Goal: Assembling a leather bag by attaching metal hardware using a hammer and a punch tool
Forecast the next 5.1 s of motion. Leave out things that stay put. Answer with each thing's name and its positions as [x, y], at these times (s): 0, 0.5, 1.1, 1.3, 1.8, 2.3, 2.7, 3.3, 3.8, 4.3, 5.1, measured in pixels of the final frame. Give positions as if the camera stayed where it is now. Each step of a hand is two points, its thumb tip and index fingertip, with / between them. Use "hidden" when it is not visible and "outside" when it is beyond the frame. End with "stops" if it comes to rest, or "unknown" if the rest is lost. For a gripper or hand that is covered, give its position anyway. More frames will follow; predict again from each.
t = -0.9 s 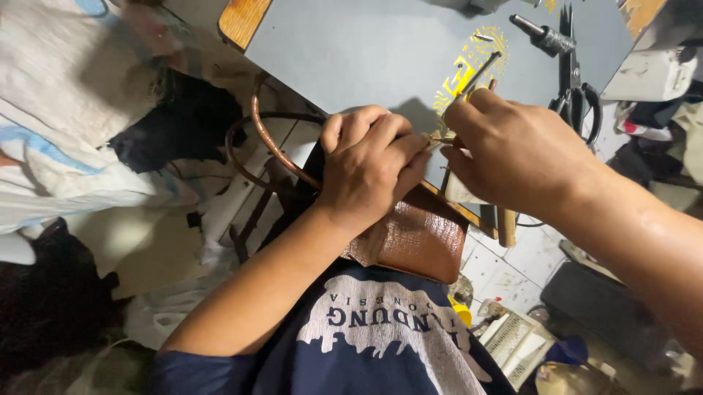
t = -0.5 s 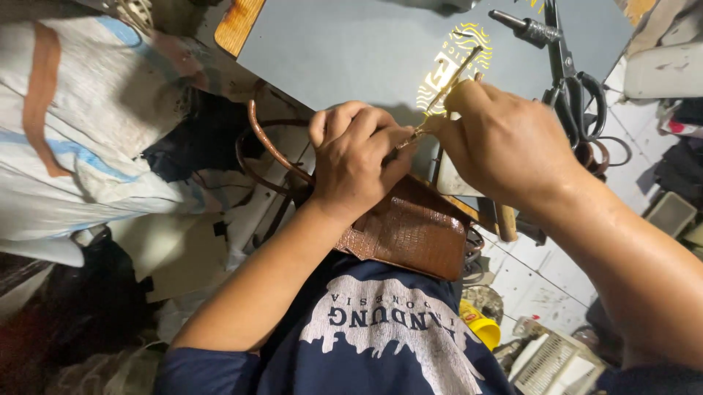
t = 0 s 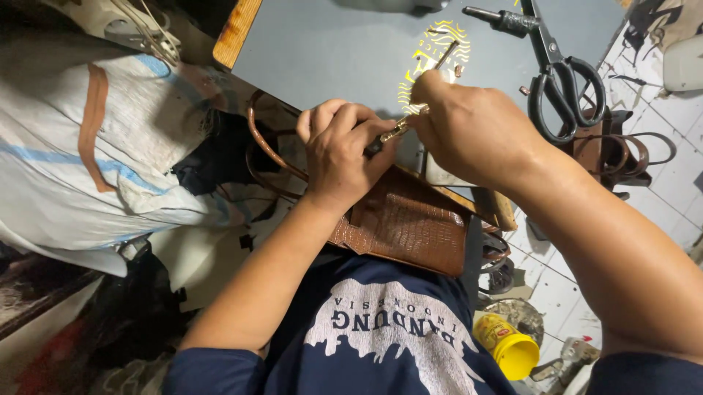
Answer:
small white glue bottle with red nozzle: hidden hidden hidden hidden hidden hidden [426, 116] [431, 112] [434, 110] [441, 108] [449, 79]
right hand: [418, 116]/[428, 99] [419, 120]/[423, 95] [421, 117]/[426, 95] [418, 118]/[428, 98] [425, 121]/[425, 101] [412, 117]/[425, 101] [420, 122]/[421, 95] [423, 116]/[423, 95] [424, 120]/[428, 97] [427, 124]/[433, 109] [426, 138]/[429, 137]

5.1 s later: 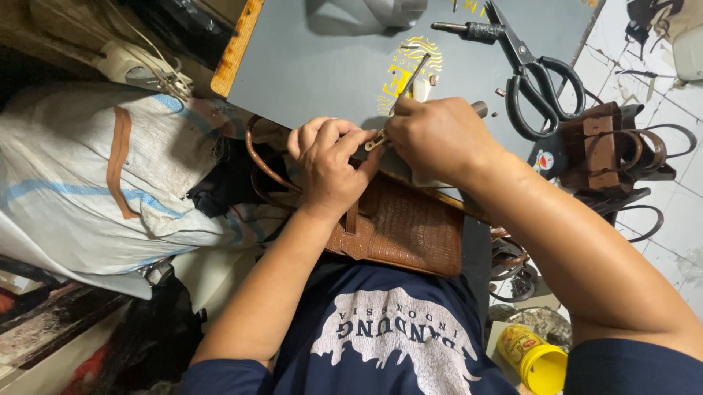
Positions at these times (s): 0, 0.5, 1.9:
small white glue bottle with red nozzle: [420, 91] [420, 91] [453, 81]
right hand: [404, 143]/[408, 142] [387, 138]/[395, 131] [449, 86]/[452, 76]

